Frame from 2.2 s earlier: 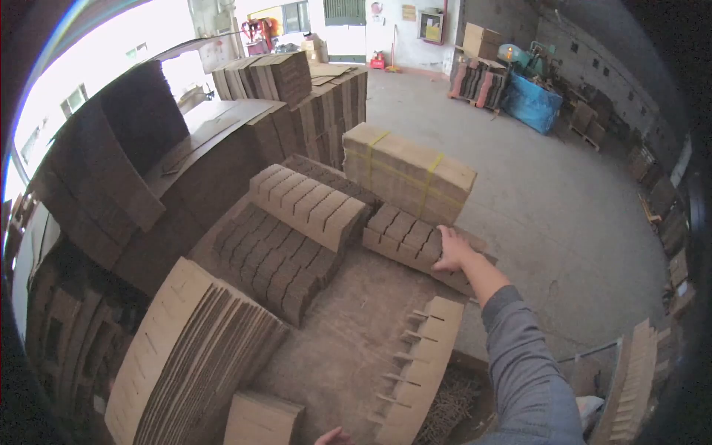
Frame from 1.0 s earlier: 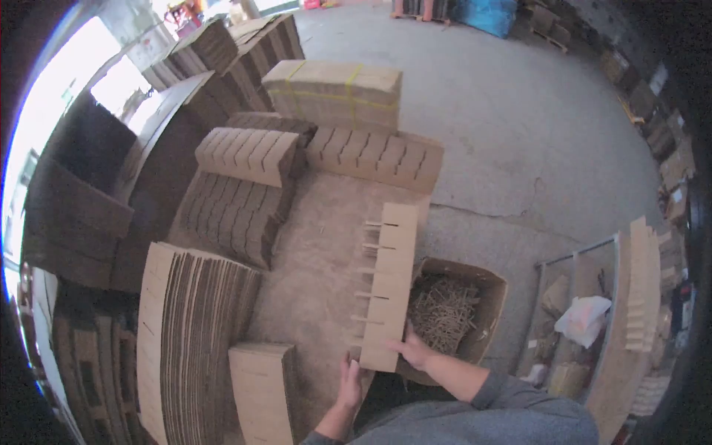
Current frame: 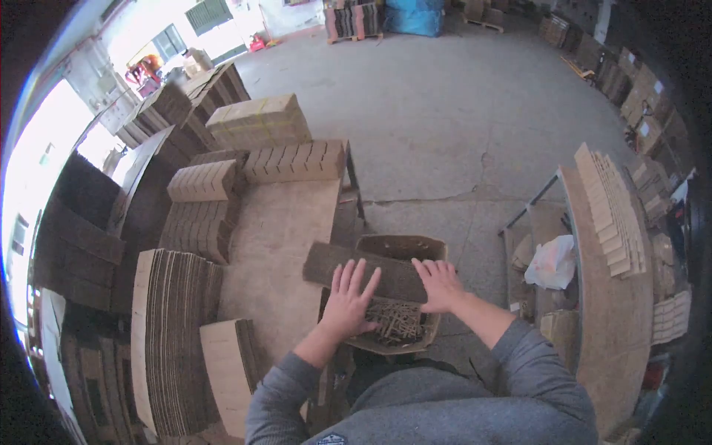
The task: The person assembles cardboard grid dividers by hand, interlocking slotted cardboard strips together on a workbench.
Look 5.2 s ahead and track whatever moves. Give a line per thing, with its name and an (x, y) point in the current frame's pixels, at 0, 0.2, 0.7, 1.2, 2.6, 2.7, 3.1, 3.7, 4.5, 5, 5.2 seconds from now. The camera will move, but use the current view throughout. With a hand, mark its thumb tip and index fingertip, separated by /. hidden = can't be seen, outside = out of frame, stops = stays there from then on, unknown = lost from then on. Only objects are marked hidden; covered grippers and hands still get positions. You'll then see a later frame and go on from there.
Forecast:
slotted cardboard strip stack: (373, 274) (371, 292) (370, 295) (334, 313) (321, 320) (326, 322) (322, 320) (327, 316) (335, 324) (327, 323) (329, 325)
left hand: (377, 321)/(375, 272) (366, 324)/(379, 265) (361, 331)/(345, 272) (341, 351)/(345, 313) (342, 373)/(334, 327) (344, 370)/(336, 327) (342, 366)/(336, 322) (354, 358)/(350, 321) (354, 363)/(349, 320) (352, 360)/(345, 359) (347, 365)/(343, 324)
right hand: (418, 308)/(417, 260) (427, 309)/(410, 259) (424, 292)/(390, 238) (410, 323)/(399, 321) (398, 350)/(409, 352) (398, 349)/(414, 358) (405, 365)/(413, 362) (372, 337)/(389, 328) (413, 279)/(419, 293) (411, 292)/(415, 292) (409, 356)/(411, 351)

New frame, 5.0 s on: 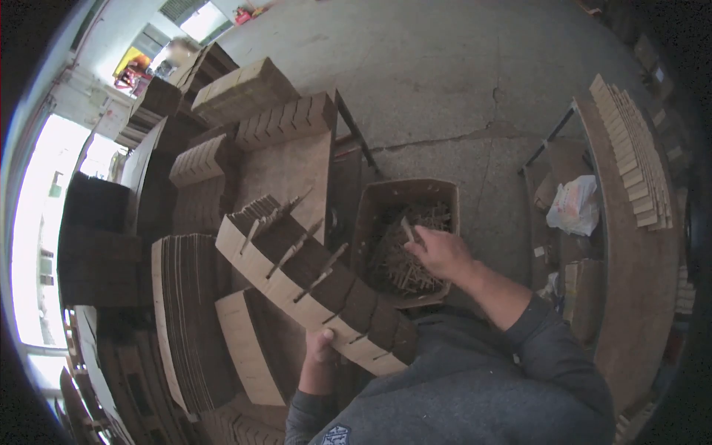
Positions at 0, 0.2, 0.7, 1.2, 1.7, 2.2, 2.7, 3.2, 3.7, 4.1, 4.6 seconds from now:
slotted cardboard strip stack: (314, 289) (311, 292) (316, 290) (320, 291) (323, 288) (322, 287) (320, 291) (321, 291) (329, 284) (327, 281) (319, 291)
left hand: (339, 327)/(335, 326) (328, 334)/(327, 290) (332, 329)/(331, 286) (332, 329)/(333, 289) (332, 326)/(334, 291) (337, 327)/(340, 293) (333, 329)/(336, 292) (333, 332)/(338, 299) (343, 327)/(345, 295) (308, 288)/(315, 270) (242, 240)/(269, 215)
right hand: (403, 249)/(411, 248) (401, 321)/(406, 314) (393, 273)/(398, 258) (380, 218)/(393, 230) (378, 228)/(397, 235) (350, 230)/(370, 220) (369, 200)/(389, 218) (382, 203)/(401, 222) (370, 217)/(389, 210) (300, 282)/(299, 233) (291, 276)/(302, 223)

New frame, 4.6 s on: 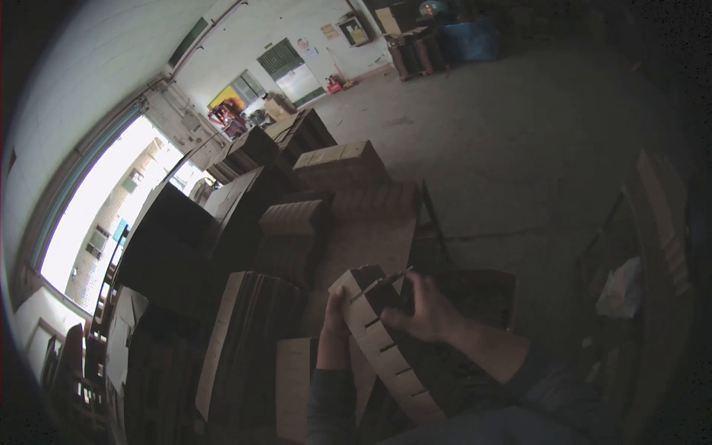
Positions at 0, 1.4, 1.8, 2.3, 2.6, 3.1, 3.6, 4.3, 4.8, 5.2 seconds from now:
slotted cardboard strip stack: (392, 343) (396, 338) (381, 343) (363, 333) (349, 307) (365, 231) (368, 223) stops
slotted cardboard strip stack: (305, 376) (305, 376) (305, 376) (305, 376) (305, 376) (305, 376) (305, 376) (305, 376) (305, 376) (315, 391)
left hand: (340, 287)/(364, 273) (353, 279)/(376, 270) (330, 291)/(349, 280) (319, 282)/(336, 274) (291, 281)/(298, 270) (322, 337)/(320, 329) (332, 341)/(333, 337) (349, 349)/(342, 344) (277, 391)/(266, 392) (282, 386)/(283, 393)
right hand: (379, 321)/(392, 284) (400, 265)/(410, 274) (450, 284)/(458, 283) (370, 363)/(374, 317) (360, 333)/(361, 286) (379, 249)/(377, 217) (375, 239)/(371, 208) (387, 276)/(400, 245) (396, 368)/(408, 356) (316, 398)/(342, 387)

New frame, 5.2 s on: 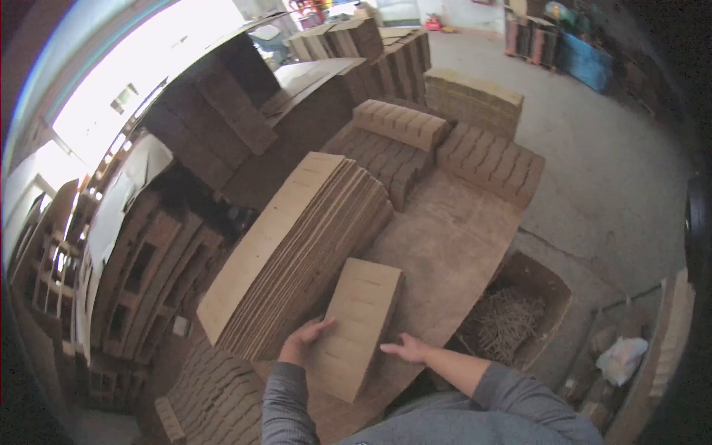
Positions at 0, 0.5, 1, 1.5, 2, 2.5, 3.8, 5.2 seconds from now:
slotted cardboard strip stack: (339, 325) (358, 321) (370, 298) (364, 286) (445, 300) (488, 308) (498, 314) (414, 311)
slotted cardboard strip stack: (369, 334) (388, 330) (419, 304) (415, 295) (497, 314) (542, 317) (620, 316) (529, 272)
left hand: (337, 318)/(322, 322) (354, 316)/(356, 307) (376, 341)/(379, 317) (381, 338)/(381, 310) (446, 315)/(440, 290) (518, 233)/(517, 233) (520, 356)/(515, 330) (446, 354)/(444, 312)
right hand: (382, 348)/(402, 339) (377, 336)/(387, 326) (404, 336)/(413, 302) (409, 340)/(417, 292) (526, 232)/(523, 218) (550, 236)/(543, 234) (582, 364)/(591, 318) (514, 290)/(514, 281)

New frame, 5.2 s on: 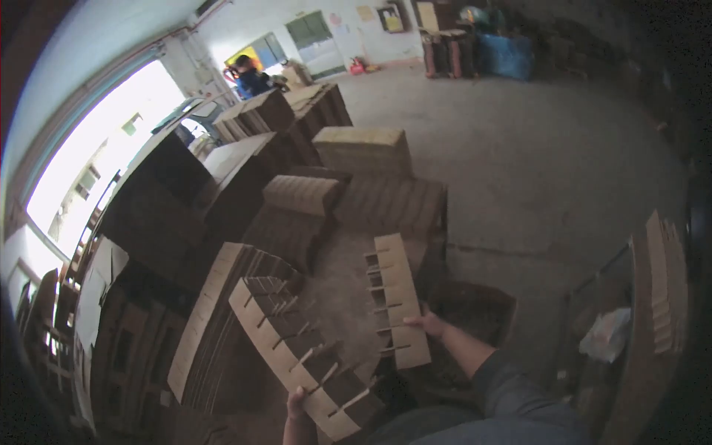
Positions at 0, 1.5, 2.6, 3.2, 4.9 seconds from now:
slotted cardboard strip stack: (298, 356) (375, 327) (397, 340) (406, 317) hidden
slotted cardboard strip stack: (399, 300) (380, 249) stops
left hand: (299, 387)/(303, 354) (404, 376)/(398, 352) (424, 382)/(407, 355) (399, 370)/(408, 349) unknown
right hand: (403, 317)/(416, 304) (448, 372)/(451, 377) (452, 372)/(445, 340) (452, 356)/(448, 357) unknown

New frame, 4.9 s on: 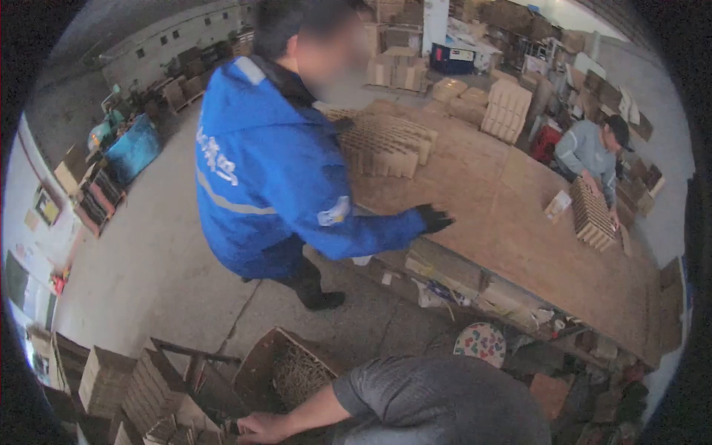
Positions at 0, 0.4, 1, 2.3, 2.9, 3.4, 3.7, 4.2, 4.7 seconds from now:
slotted cardboard strip stack: hidden outside outside outside outside outside outside (263, 416) (274, 380)

